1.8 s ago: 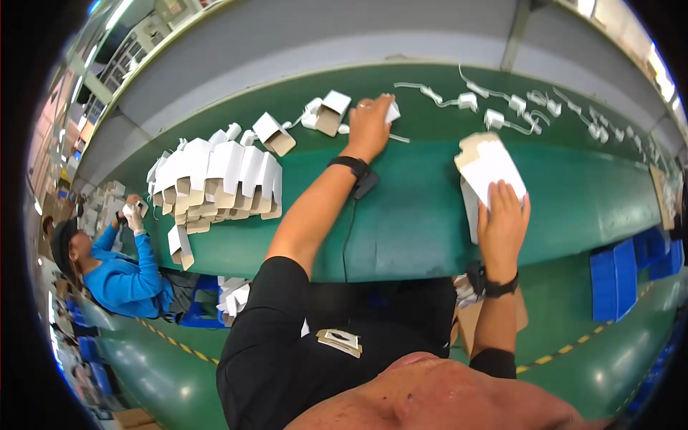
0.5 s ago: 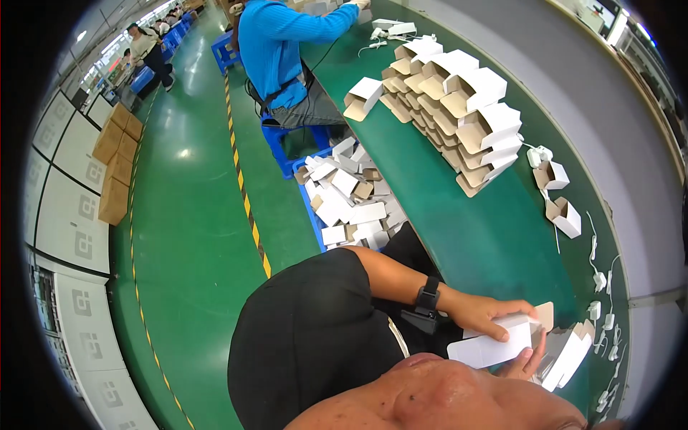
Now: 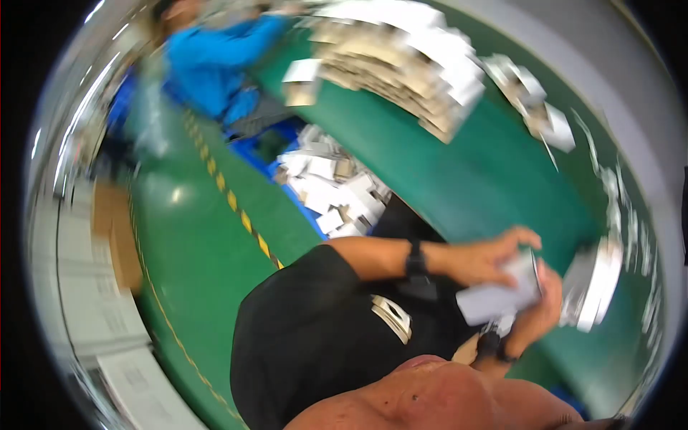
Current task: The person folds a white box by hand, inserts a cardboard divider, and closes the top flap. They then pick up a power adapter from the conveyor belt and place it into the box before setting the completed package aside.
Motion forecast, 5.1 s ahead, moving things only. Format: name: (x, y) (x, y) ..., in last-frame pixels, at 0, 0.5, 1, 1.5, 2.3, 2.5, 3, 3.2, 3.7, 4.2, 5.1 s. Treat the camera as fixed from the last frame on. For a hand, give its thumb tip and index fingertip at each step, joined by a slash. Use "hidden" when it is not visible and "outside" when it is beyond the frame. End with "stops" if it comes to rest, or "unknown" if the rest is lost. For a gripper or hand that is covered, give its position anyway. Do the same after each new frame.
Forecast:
white cardboard box: (501, 292) (495, 291) (503, 288) (529, 281) (569, 137) (573, 146) stops
white cardboard box: hidden (595, 288) (595, 288) (595, 288) (607, 274) (613, 297) (535, 294) (530, 307) (520, 316) (523, 325) (519, 327)
left hand: (511, 288)/(535, 251) (494, 289)/(527, 249) (509, 278)/(533, 252) (539, 271)/(566, 256) (583, 173)/(585, 153) (571, 265)/(579, 247) (513, 308)/(536, 270) (503, 328)/(528, 295) (519, 320)/(544, 274) (522, 317)/(540, 290) (514, 307)/(542, 263)
right hand: (545, 285)/(539, 272) (526, 285)/(529, 276) (530, 285)/(536, 270) (554, 290)/(567, 273) (583, 285)/(595, 284) (589, 304)/(602, 302) (536, 316)/(549, 306) (530, 320)/(543, 314) (527, 335)/(544, 316) (545, 321)/(554, 299) (540, 322)/(544, 307)

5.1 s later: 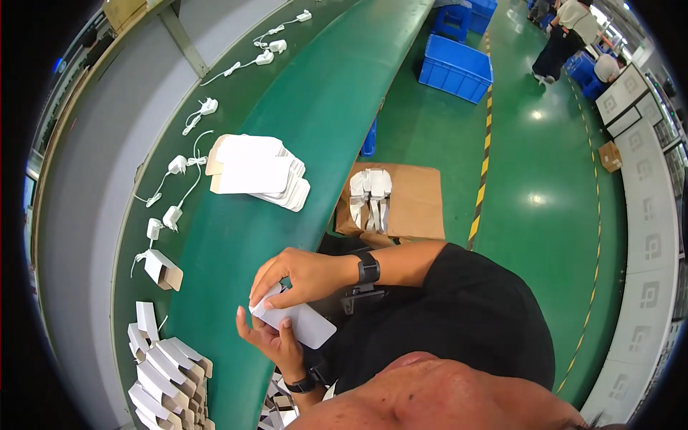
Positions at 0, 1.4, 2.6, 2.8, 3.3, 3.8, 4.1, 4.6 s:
white cardboard box: (292, 318) (197, 265) (153, 231) stops
white cardboard box: (249, 172) (252, 145) (272, 274) (279, 289) (295, 272) (297, 277) (304, 265) (302, 259)
left hand: (285, 317)/(239, 305) (196, 271)/(179, 265) (273, 309)/(263, 258) (282, 320)/(275, 269) (280, 285)/(255, 262) (273, 276)/(249, 263) (290, 269)/(248, 260) (286, 260)/(266, 246)
right hand: (272, 308)/(261, 306) (256, 186)/(244, 162) (276, 264)/(264, 255) (275, 270)/(271, 252) (276, 246)/(269, 243) (282, 246)/(278, 249) (294, 239)/(284, 238) (298, 235)/(280, 231)

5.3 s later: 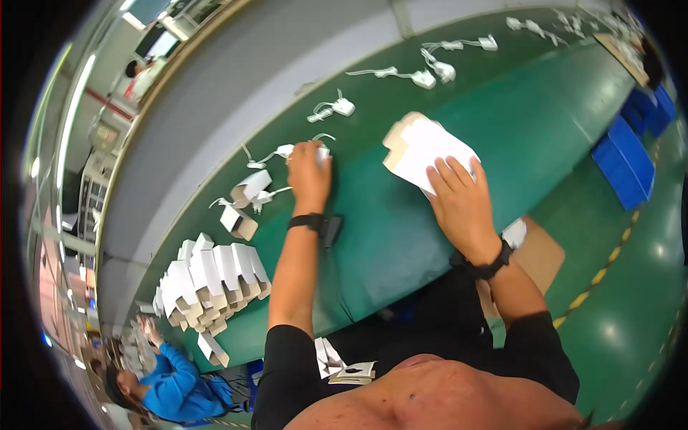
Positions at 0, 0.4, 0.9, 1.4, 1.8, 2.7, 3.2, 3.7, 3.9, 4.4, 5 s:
white cardboard box: (320, 156) (306, 176) stops
white cardboard box: (428, 154) (437, 150) (377, 313) (395, 316) (401, 342) (388, 341) (395, 303) (344, 144) (321, 131) (263, 194) (263, 194)
white cardboard box: hidden hidden (451, 169) (451, 169) (451, 169) (451, 169) (451, 169) (458, 151) (462, 146) (464, 159) (404, 333)
left hand: (328, 159)/(319, 144) (356, 178)/(341, 160) (381, 340)/(385, 272) (412, 314)/(373, 266) (409, 320)/(396, 286) (405, 329)/(374, 288) (402, 297)/(388, 256) (350, 151)/(336, 131) (341, 141)/(326, 124) (446, 241)/(437, 202) (394, 364)/(410, 275)
right hand: (434, 191)/(434, 168) (459, 190)/(451, 172) (401, 277)/(400, 265) (420, 285)/(414, 262) (418, 300)/(405, 291) (417, 303)/(402, 293) (418, 279)/(404, 265) (475, 197)/(476, 160) (480, 193)/(481, 162) (498, 195)/(493, 176) (438, 290)/(440, 271)

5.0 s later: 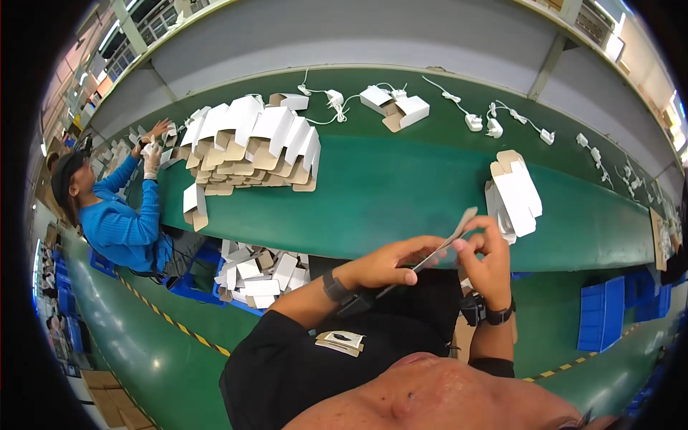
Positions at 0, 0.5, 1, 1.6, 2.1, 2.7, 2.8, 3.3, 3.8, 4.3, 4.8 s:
white cardboard box: (432, 255) (432, 261) (431, 289) (421, 257) (420, 258) (417, 114) (412, 110) (422, 125) stops
white cardboard box: (516, 193) (516, 193) (516, 193) (516, 193) (516, 193) (517, 188) (519, 187) (466, 172) (440, 264) (440, 272) (439, 255)
left hand: (416, 272)/(441, 229) (431, 263)/(429, 216) (439, 272)/(441, 245) (427, 259)/(419, 207) (419, 253)/(425, 224) (421, 124)/(420, 103) (419, 117)/(414, 98) (469, 202)/(467, 163) (435, 282)/(449, 240) (439, 251)/(441, 224) (438, 258)/(430, 202)
right hand: (460, 245)/(466, 235) (458, 249)/(459, 232) (467, 260)/(460, 242) (444, 242)/(440, 233) (437, 247)/(433, 235) (511, 216)/(523, 203) (512, 217)/(522, 205) (478, 223)/(484, 201) (462, 270)/(461, 249) (465, 248)/(458, 242) (458, 243)/(458, 234)

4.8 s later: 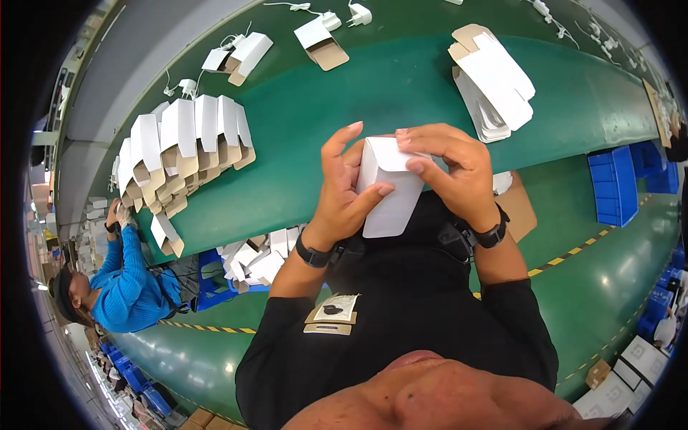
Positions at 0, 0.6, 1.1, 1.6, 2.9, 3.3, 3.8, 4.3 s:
white cardboard box: (391, 185) (408, 166) (394, 10) (276, 29) stops
white cardboard box: (493, 77) (493, 77) (494, 58) (499, 40) (434, 193) (436, 207) (446, 210) (441, 192)
left hand: (394, 186)/(357, 122) (394, 165)/(391, 126) (386, 32)/(385, 6) (342, 46)/(330, 44) (433, 181)/(414, 119) (433, 186)/(404, 127) (440, 213)/(420, 134) (431, 186)/(425, 137)
right hand: (412, 160)/(407, 150) (423, 152)/(414, 135) (488, 92)/(496, 68) (518, 88)/(517, 68) (455, 163)/(449, 128) (464, 163)/(452, 138) (459, 175)/(453, 162) (452, 169)/(440, 146)

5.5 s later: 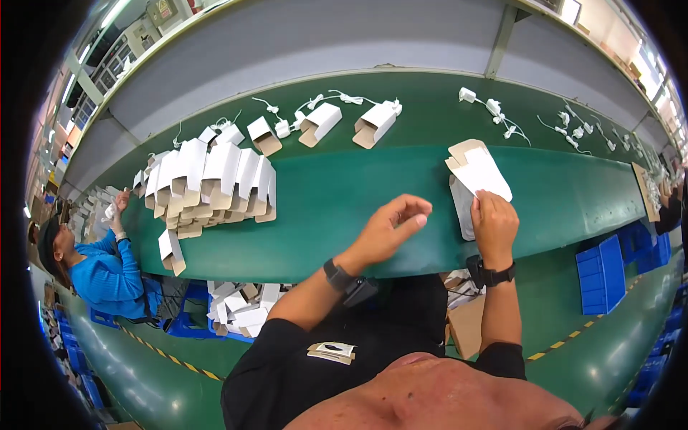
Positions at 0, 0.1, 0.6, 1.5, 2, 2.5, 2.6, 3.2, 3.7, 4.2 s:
white cardboard box: (479, 172) (477, 174) (386, 213) (393, 285) (390, 274) (401, 267) (404, 263) (391, 148) (399, 127) (399, 127)
left hand: (421, 217)/(426, 204) (422, 237)/(429, 222) (386, 241)/(395, 192) (389, 269)/(393, 235) (383, 263)/(373, 217) (392, 269)/(393, 226) (392, 262)/(395, 225) (381, 139)/(375, 124) (373, 141)/(370, 133) (395, 187)/(400, 181)
right hand: (480, 201)/(482, 193) (482, 202)/(483, 194) (407, 258)/(406, 246) (414, 264)/(408, 239) (409, 250)/(402, 241) (416, 248)/(409, 236) (419, 247)/(412, 233) (462, 256)/(465, 247) (479, 278)/(485, 273) (489, 212)/(503, 192)

